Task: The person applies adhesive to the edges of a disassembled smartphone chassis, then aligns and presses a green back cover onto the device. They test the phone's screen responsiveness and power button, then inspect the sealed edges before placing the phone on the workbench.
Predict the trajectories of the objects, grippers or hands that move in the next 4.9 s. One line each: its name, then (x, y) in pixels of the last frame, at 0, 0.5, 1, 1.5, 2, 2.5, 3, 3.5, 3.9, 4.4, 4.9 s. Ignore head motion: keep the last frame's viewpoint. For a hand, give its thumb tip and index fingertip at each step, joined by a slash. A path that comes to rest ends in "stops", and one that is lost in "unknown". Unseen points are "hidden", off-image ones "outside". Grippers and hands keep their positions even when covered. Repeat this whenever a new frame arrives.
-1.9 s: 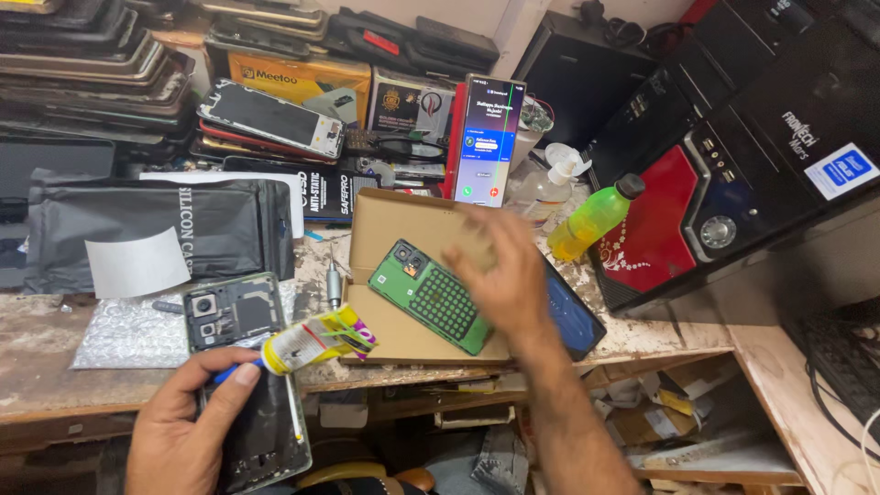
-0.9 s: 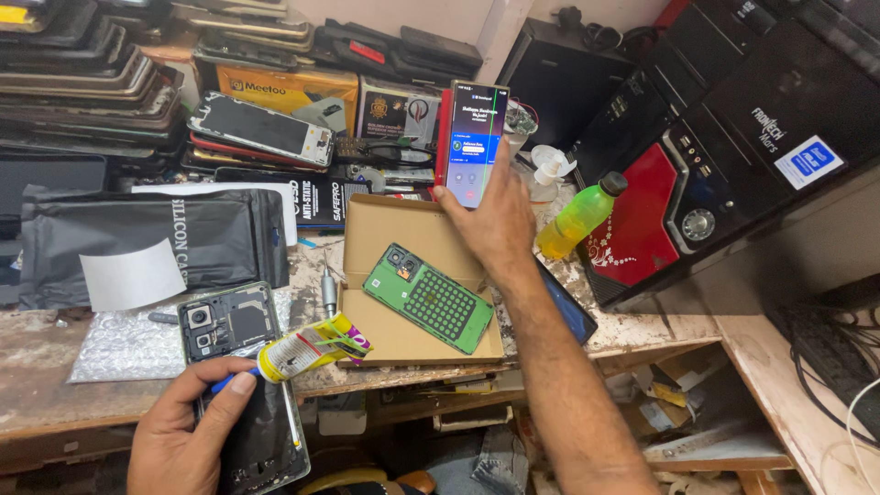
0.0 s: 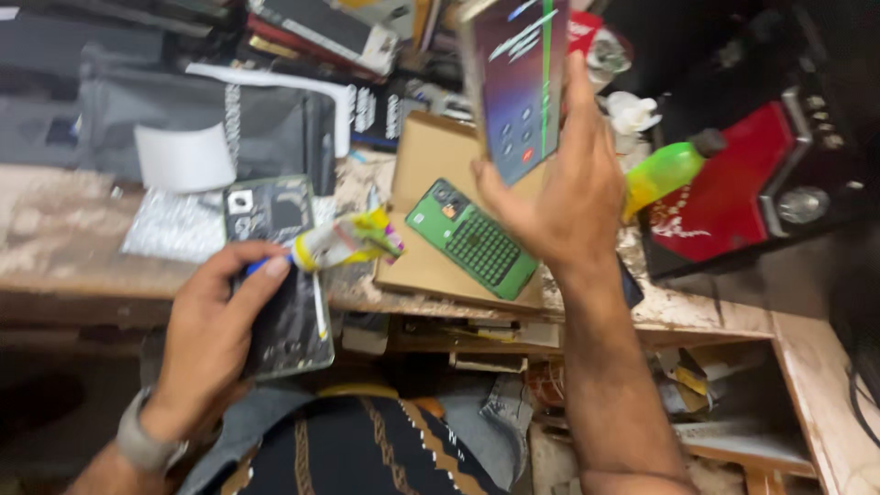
open smartphone chassis: (279, 282) (259, 266) (282, 264) (289, 280) (280, 277) (291, 284) (298, 290) (294, 289) (295, 288) (287, 283) (279, 280)
yellow adhesive tube: (344, 243) (334, 222) (368, 233) (388, 279) (400, 276) (478, 239) (403, 207) (406, 206) (408, 204) (434, 206) (442, 207)
small blue tube cap: (263, 265) (245, 244) (278, 242) (288, 271) (287, 284) (286, 292) (299, 294) (294, 294) (294, 293) (284, 287) (273, 283)
left hand: (276, 270)/(285, 258) (261, 242)/(275, 235) (296, 244)/(311, 242) (301, 285)/(321, 278) (299, 297)/(313, 286) (300, 301)/(314, 294) (312, 306)/(324, 295) (307, 305)/(320, 294) (306, 305)/(321, 295) (299, 298)/(314, 291) (291, 294)/(305, 289)
right hand: (487, 165)/(581, 75) (300, 475)/(310, 354) (193, 430)/(216, 406) (417, 296)/(397, 282) (417, 257)/(409, 271) (487, 218)/(475, 220) (385, 181)/(396, 192) (390, 181)/(402, 190) (396, 179)/(405, 186) (422, 182)/(438, 186) (433, 181)/(443, 189)

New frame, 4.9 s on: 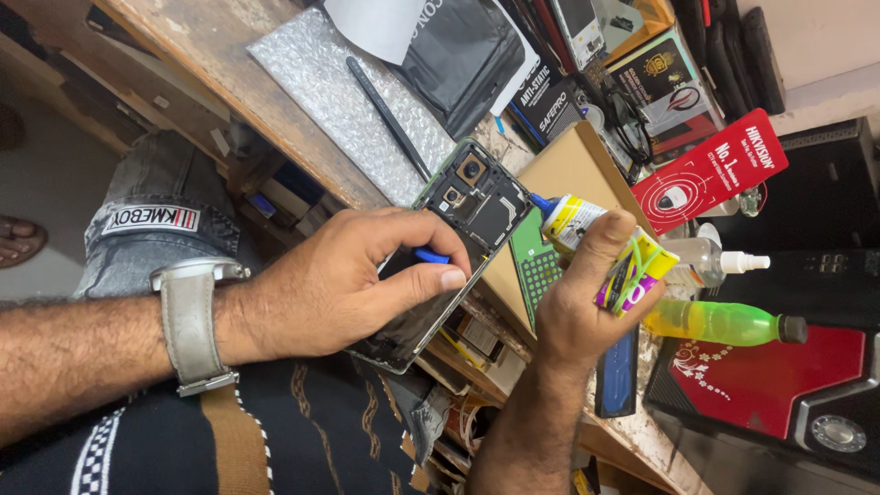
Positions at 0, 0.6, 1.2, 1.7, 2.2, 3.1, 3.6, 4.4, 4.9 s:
open smartphone chassis: (440, 256) (433, 251) (432, 247) (427, 243) (424, 233) (415, 225) (408, 214) (408, 202) (407, 197)
yellow adhesive tube: (606, 247) (611, 251) (598, 253) (586, 259) (571, 272) (546, 300) (533, 312) (516, 334) (509, 341)
small blue tube cap: (432, 256) (427, 240) (425, 233) (421, 227) (417, 218) (409, 208) (403, 198) (395, 186) (394, 180)
left hand: (458, 282)/(457, 275) (449, 260)/(459, 257) (450, 251)/(462, 247) (447, 245)/(460, 242) (441, 233)/(454, 233) (440, 224)/(446, 222) (432, 215)/(443, 209) (431, 198)/(436, 194) (428, 195)/(434, 187)
right hand: (622, 221)/(608, 228) (626, 224)/(599, 233) (609, 235)/(613, 236) (595, 240)/(607, 243) (577, 252)/(588, 248) (552, 265)/(526, 303) (537, 277)/(517, 322) (516, 301)/(503, 347) (507, 311)/(495, 354)

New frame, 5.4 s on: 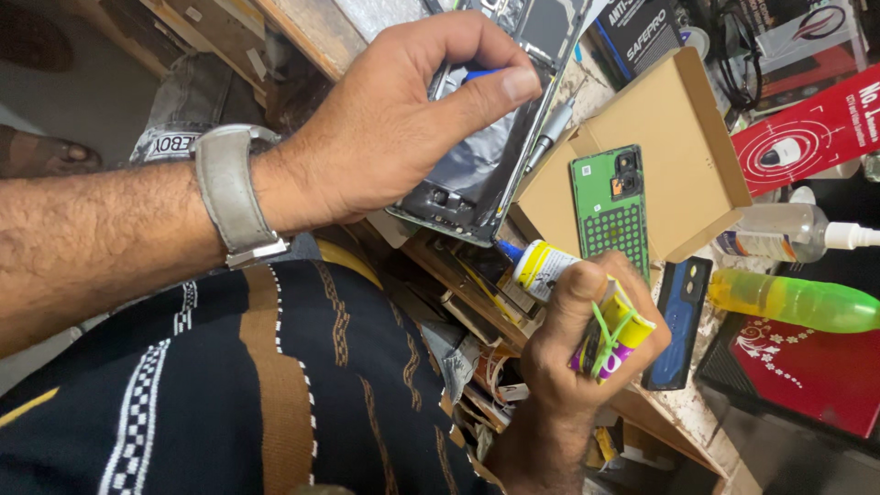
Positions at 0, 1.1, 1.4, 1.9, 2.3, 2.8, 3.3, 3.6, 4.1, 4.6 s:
open smartphone chassis: (498, 99) (502, 102) (500, 99) (500, 114) (500, 134) (499, 160) (504, 177) (502, 184) (496, 200) (498, 204)
yellow adhesive tube: (583, 296) (559, 280) (549, 278) (565, 260) (565, 251) (576, 239) (597, 224) (601, 213) (612, 200) (621, 195)
left hand: (524, 90)/(522, 92) (528, 97)/(533, 103) (530, 93)/(537, 98) (517, 109)/(535, 127) (505, 117)/(531, 150) (494, 145)/(528, 178) (488, 172)/(511, 201) (492, 193)/(500, 217) (495, 211)/(508, 248) (492, 216)/(509, 253)
right hand: (586, 257)/(562, 311) (559, 240)/(542, 294) (551, 237)/(537, 295) (565, 224)/(546, 279) (562, 211)/(546, 267) (582, 199)/(554, 256) (600, 184)/(570, 218) (609, 175)/(580, 203) (622, 164)/(608, 174) (630, 162)/(647, 161)

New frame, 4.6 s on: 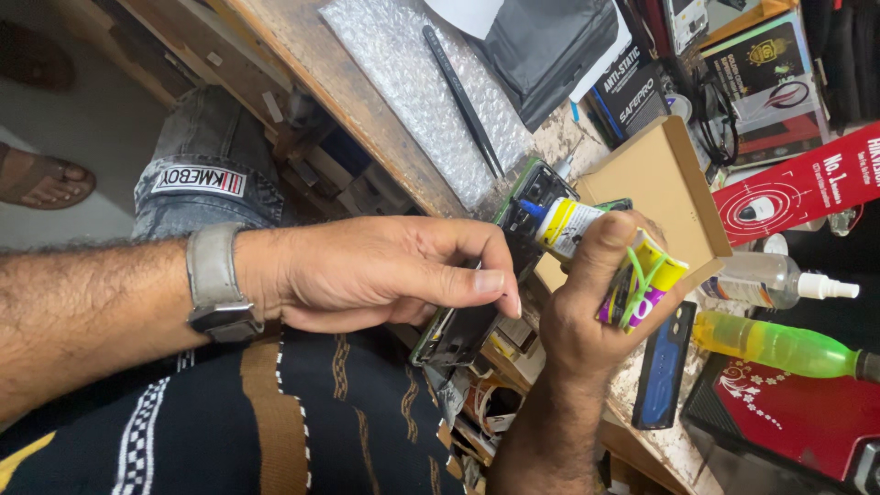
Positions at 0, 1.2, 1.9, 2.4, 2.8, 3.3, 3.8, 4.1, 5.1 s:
open smartphone chassis: (495, 261) (490, 264) (493, 265) (492, 261) (491, 258) (494, 230) (480, 196) (494, 198) (491, 201)
yellow adhesive tube: (606, 254) (640, 232) (651, 240) (659, 245) (670, 249) (688, 302) (655, 309) (636, 287) (617, 275)
left hand: (490, 274)/(503, 307) (488, 278)/(502, 315) (481, 273)/(492, 308) (478, 263)/(490, 297) (474, 258)/(486, 293) (496, 200)/(515, 232) (503, 193)/(522, 220) (509, 204)/(515, 244) (511, 208)/(521, 245)
right hand: (616, 227)/(630, 224) (654, 207)/(657, 209) (667, 211)/(669, 217) (670, 212)/(645, 229) (680, 219)/(644, 240) (738, 291)/(641, 287) (687, 298)/(642, 279) (666, 272)/(624, 254) (640, 257)/(617, 246)

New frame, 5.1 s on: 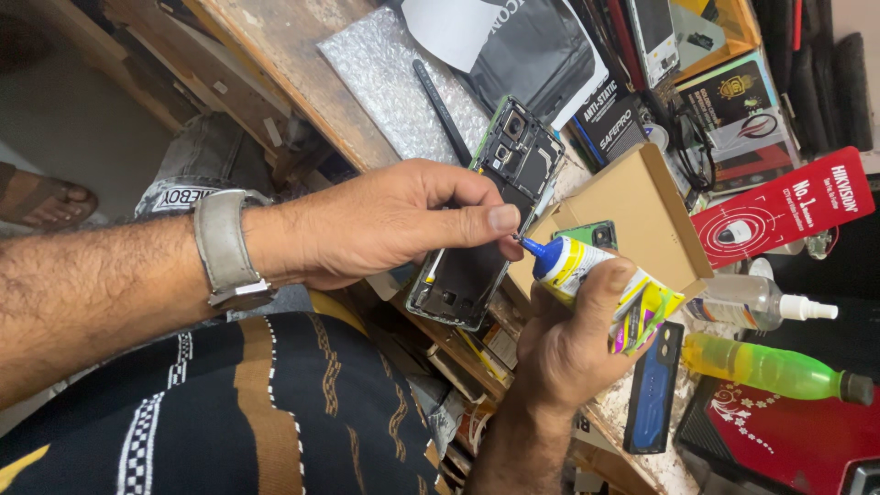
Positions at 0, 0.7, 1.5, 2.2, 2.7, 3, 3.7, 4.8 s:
open smartphone chassis: (487, 214) (485, 213) (474, 214) (473, 214) (468, 206) (468, 209) (470, 209) (463, 168)
yellow adhesive tube: (608, 286) (610, 279) (606, 256) (599, 254) (588, 275) (600, 256) (624, 268) (506, 329)
left hand: (505, 219)/(516, 256) (510, 219)/(507, 251) (505, 203)/(499, 247) (503, 201)/(500, 247) (500, 209)/(494, 241) (500, 219)/(496, 248) (499, 179)/(491, 231) (495, 169)/(505, 205)
right hand: (628, 267)/(607, 259) (600, 253)/(594, 258) (627, 239)/(605, 226) (617, 236)/(588, 230) (573, 246)/(569, 259) (608, 233)/(591, 230) (664, 266)/(616, 228) (491, 321)/(504, 293)

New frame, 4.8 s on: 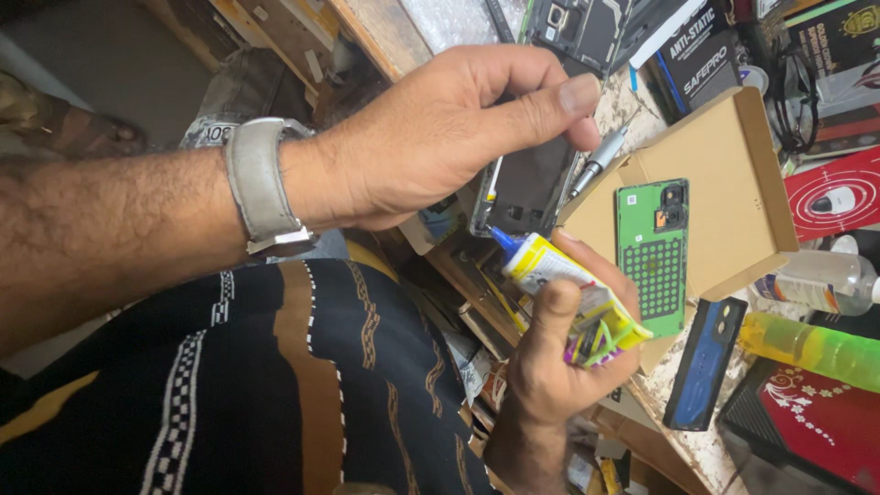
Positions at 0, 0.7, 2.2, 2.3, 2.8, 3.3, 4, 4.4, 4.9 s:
yellow adhesive tube: (573, 293) (554, 273) (565, 281) (567, 286) (569, 297) (581, 298) (584, 298) (607, 300) (621, 299)
left hand: (594, 97)/(590, 148) (588, 97)/(587, 151) (571, 86)/(581, 139) (570, 89)/(583, 140) (562, 76)/(581, 133) (580, 64)/(581, 133) (565, 66)/(572, 132) (563, 61)/(576, 125) (547, 67)/(573, 120)
right hand: (559, 282)/(571, 253) (537, 252)/(556, 234) (549, 254)/(561, 237) (549, 260)/(561, 240) (557, 268)/(573, 247) (572, 270)/(587, 255) (580, 270)/(593, 257) (595, 274)/(606, 263) (617, 273)/(625, 261)

